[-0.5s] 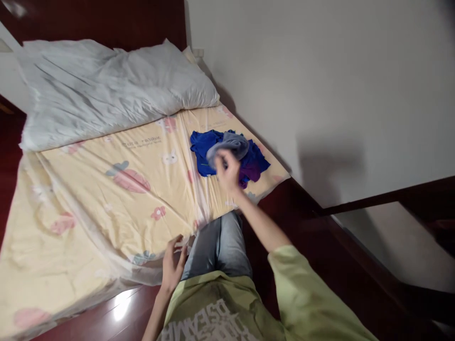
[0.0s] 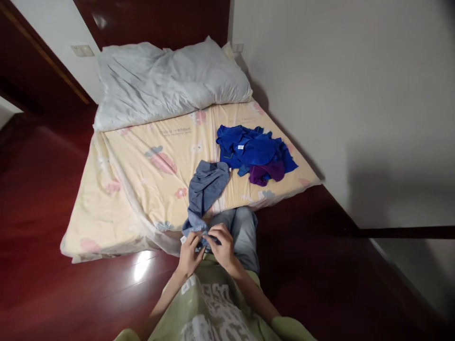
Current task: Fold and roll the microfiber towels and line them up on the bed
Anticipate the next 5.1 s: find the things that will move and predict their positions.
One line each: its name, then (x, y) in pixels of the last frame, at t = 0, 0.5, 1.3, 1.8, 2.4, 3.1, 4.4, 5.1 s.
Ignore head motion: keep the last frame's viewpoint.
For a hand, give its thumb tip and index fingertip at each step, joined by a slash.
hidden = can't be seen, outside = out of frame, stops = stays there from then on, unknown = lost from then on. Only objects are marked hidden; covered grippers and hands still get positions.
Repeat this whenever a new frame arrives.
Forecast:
gray-blue microfiber towel: (205, 190) (204, 197) (181, 228) (130, 264) (113, 236) (151, 215) (155, 190) (160, 196)
left hand: (204, 243)/(207, 235) (187, 254)/(188, 251) unknown
right hand: (207, 234)/(206, 236) (192, 254)/(188, 255) (167, 267)/(162, 267) (178, 242)/(176, 241) (213, 188)/(215, 190) (231, 171)/(235, 167) (204, 140)/(208, 140) (213, 191)/(216, 191)

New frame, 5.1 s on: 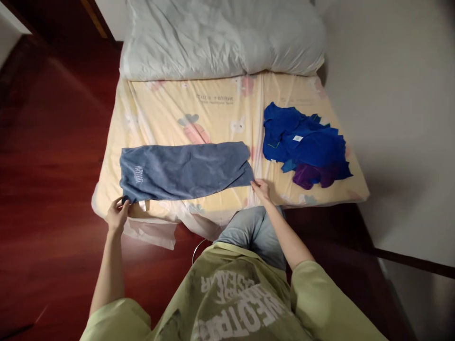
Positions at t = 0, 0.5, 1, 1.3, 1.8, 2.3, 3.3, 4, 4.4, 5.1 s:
right hand: (251, 181)/(252, 181) (256, 187)/(259, 184) (203, 188)/(202, 176) (218, 182)/(219, 171) (228, 173)/(231, 163) (208, 159)/(212, 150) (238, 138)/(238, 142) (241, 173)/(246, 163) (249, 177)/(255, 166) (249, 179)/(254, 169)

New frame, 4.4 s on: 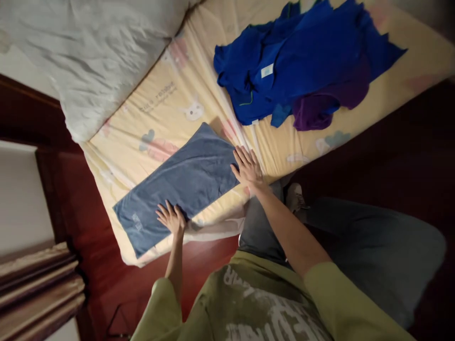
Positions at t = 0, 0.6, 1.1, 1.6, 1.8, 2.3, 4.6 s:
gray-blue microfiber towel: (178, 188) (178, 188) (178, 188) (178, 188) (178, 188) (179, 197) (140, 193)
left hand: (174, 207)/(163, 201) (192, 217)/(179, 209) (191, 218)/(179, 210) (190, 220)/(179, 211) (190, 221)/(179, 212) (184, 236)/(181, 227) (91, 281)/(106, 267)
right hand: (233, 167)/(233, 150) (234, 169)/(235, 153) (235, 170)/(235, 154) (232, 172)/(233, 156) (233, 171)/(236, 155) (230, 169)/(234, 156) (84, 130)/(76, 126)

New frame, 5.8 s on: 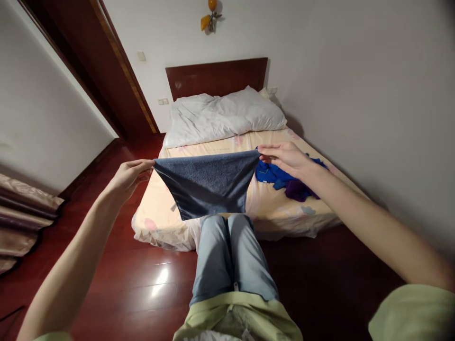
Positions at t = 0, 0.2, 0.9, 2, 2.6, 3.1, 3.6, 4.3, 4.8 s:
gray-blue microfiber towel: (210, 183) (208, 186) (208, 163) (214, 193) stops
left hand: (156, 162)/(154, 163) (164, 162)/(162, 165) (181, 175)/(179, 176) unknown
right hand: (254, 149)/(258, 147) (245, 153)/(248, 151) (237, 167)/(241, 166) (240, 205)/(241, 205) (220, 183)/(221, 177) (220, 176)/(223, 172) (230, 172)/(230, 169) (227, 173)/(230, 173) (229, 171)/(229, 168)

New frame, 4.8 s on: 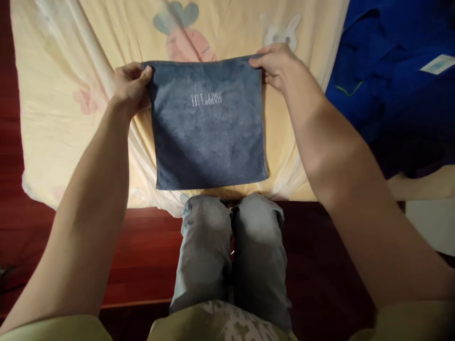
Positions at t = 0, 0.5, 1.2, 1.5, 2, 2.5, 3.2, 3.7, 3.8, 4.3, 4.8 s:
left hand: (154, 63)/(150, 77) (179, 89)/(171, 67) (182, 196)/(187, 171) (173, 192)/(177, 171) (164, 185)/(172, 171) (159, 183)/(164, 177) (157, 174)/(156, 178) (158, 174)/(160, 177) (157, 174)/(159, 176) (156, 174)/(157, 174) (164, 182)/(175, 171)
right hand: (251, 66)/(254, 54) (229, 87)/(230, 68) (243, 180)/(236, 159) (251, 185)/(242, 168) (257, 174)/(252, 164) (267, 168)/(265, 169) (265, 165)/(267, 171) (262, 164)/(263, 172) (262, 164)/(263, 172) (262, 164)/(263, 168) (260, 168)/(247, 162)

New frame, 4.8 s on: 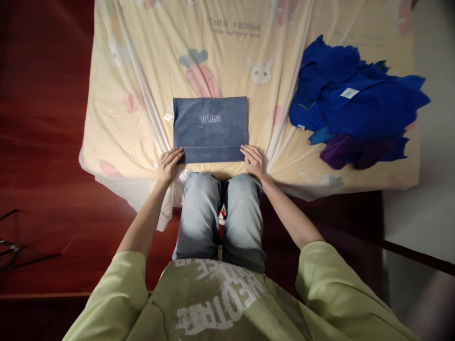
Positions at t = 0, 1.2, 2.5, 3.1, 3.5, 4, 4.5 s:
gray-blue microfiber towel: (211, 130) (211, 129) (212, 137) (212, 137) (212, 136) (212, 136) (213, 147)
left hand: (178, 160)/(186, 153) (176, 161)/(181, 151) (175, 158)/(173, 150) (178, 159)/(182, 153) (182, 164)/(182, 149) (179, 159)/(179, 149) (172, 157)/(170, 151)
right hand: (246, 154)/(237, 151) (249, 157)/(242, 150) (252, 153)/(254, 147) (245, 155)/(241, 151) (243, 158)/(240, 147) (243, 157)/(241, 146) (249, 156)/(247, 150)

